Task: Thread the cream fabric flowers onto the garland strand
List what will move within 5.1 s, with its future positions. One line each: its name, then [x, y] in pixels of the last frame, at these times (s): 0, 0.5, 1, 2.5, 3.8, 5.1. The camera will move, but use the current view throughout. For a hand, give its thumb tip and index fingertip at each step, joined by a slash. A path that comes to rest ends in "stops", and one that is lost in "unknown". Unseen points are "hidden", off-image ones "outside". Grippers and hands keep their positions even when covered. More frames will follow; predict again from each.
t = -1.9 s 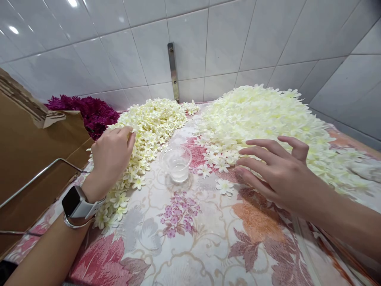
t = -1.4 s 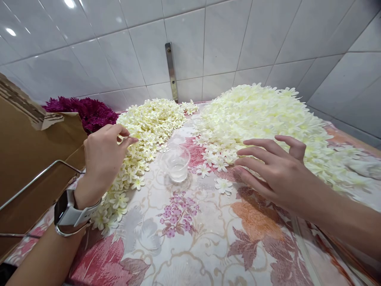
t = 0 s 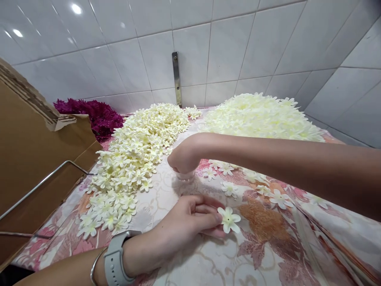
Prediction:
cream fabric flower: [229, 219] [216, 208] [223, 203] [219, 200] [229, 201] [221, 195]
left hand: [229, 217]/[225, 211] [223, 205]/[224, 199] [222, 207]/[214, 185] [224, 198]/[217, 207] [227, 213]/[229, 197] [228, 200]/[232, 205]
right hand: [181, 172]/[188, 176] [219, 197]/[224, 207] [231, 202]/[219, 202] [234, 190]/[224, 192] [241, 202]/[223, 201] [231, 196]/[218, 196]

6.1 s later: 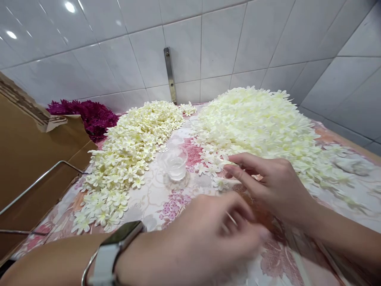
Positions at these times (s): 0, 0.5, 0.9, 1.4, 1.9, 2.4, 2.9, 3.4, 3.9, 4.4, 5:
cream fabric flower: [210, 188] [212, 188] [213, 193] [213, 195] [212, 192] [212, 194] [213, 192] [213, 192] [213, 194] stops
right hand: [229, 167]/[225, 170] [224, 172]/[216, 161] [218, 190]/[217, 204] [216, 192]/[219, 204] [218, 192]/[220, 202] [218, 188]/[223, 192] [223, 182]/[225, 193] [219, 188]/[217, 201] [218, 188]/[229, 199] [217, 191]/[224, 208] [216, 193]/[226, 204]

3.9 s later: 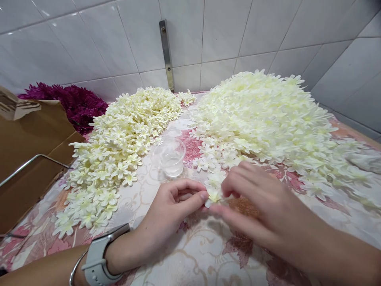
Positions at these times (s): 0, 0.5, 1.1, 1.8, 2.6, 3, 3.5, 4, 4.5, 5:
cream fabric flower: [213, 196] [213, 196] [211, 198] [211, 198] [212, 191] [212, 195] [218, 200] [207, 190] stops
left hand: [213, 192]/[210, 195] [219, 199]/[214, 197] [213, 194]/[210, 195] [214, 193]/[211, 195] [215, 197]/[209, 195] [214, 194]/[206, 195] [220, 204]/[212, 194] [214, 193]/[212, 186] [219, 201]/[207, 194] [217, 197]/[220, 190]
right hand: [220, 189]/[232, 202] [218, 192]/[225, 212] [218, 196]/[229, 207] [217, 189]/[218, 206] [217, 191]/[219, 211] [223, 179]/[223, 172] [213, 195]/[236, 208] [222, 178]/[222, 172] [217, 192]/[225, 204] [216, 194]/[216, 194]

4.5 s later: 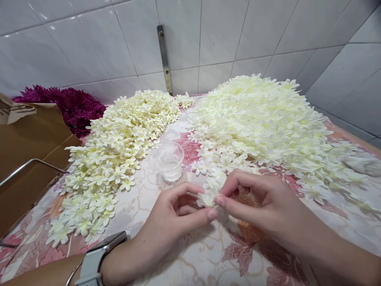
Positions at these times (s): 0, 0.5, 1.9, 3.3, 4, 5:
cream fabric flower: hidden hidden hidden [198, 191] [207, 192] [211, 199]
left hand: [218, 207]/[207, 200] [216, 203]/[219, 196] [225, 232]/[232, 218] [207, 200]/[211, 206] [209, 200]/[209, 207] [218, 215]/[214, 215]
right hand: [216, 197]/[224, 210] [215, 199]/[216, 199] unknown

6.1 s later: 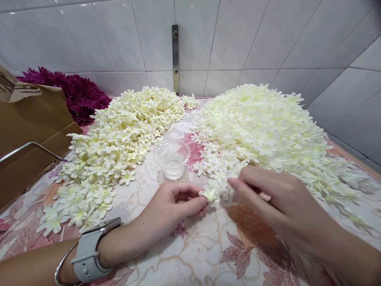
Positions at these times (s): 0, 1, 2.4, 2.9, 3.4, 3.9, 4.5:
cream fabric flower: [211, 195] [204, 188] hidden hidden hidden hidden hidden
left hand: [210, 201]/[207, 208] [207, 194]/[204, 203] [205, 196]/[204, 203] [205, 187]/[210, 201] [206, 182]/[209, 195] [203, 182]/[207, 195] [217, 197]/[219, 207]
right hand: [230, 181]/[252, 205] [247, 174]/[245, 178] unknown

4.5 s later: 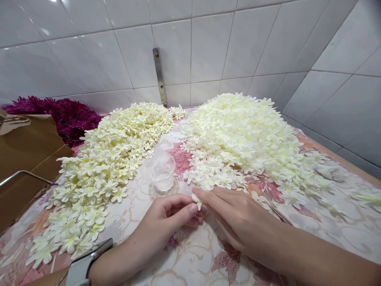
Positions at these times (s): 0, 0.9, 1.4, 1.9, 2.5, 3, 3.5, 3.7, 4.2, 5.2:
cream fabric flower: [197, 200] [197, 202] [196, 203] [199, 206] [199, 209] [202, 213] [203, 211] [196, 206] [197, 205] [203, 201]
left hand: [203, 205]/[206, 214] [199, 203]/[197, 217] [202, 211]/[200, 210] [204, 219]/[206, 209] [196, 212]/[198, 211] [196, 211]/[189, 196] [200, 216]/[202, 213] [194, 204]/[197, 204] [197, 209]/[198, 207] [199, 212]/[194, 201]
right hand: [211, 209]/[193, 200] [220, 187]/[207, 184] [202, 207]/[205, 220] [205, 203]/[215, 222] [201, 208]/[212, 221] [200, 216]/[214, 226] [196, 216]/[218, 233] [206, 205]/[207, 226] [202, 208]/[203, 228] [210, 199]/[217, 220]

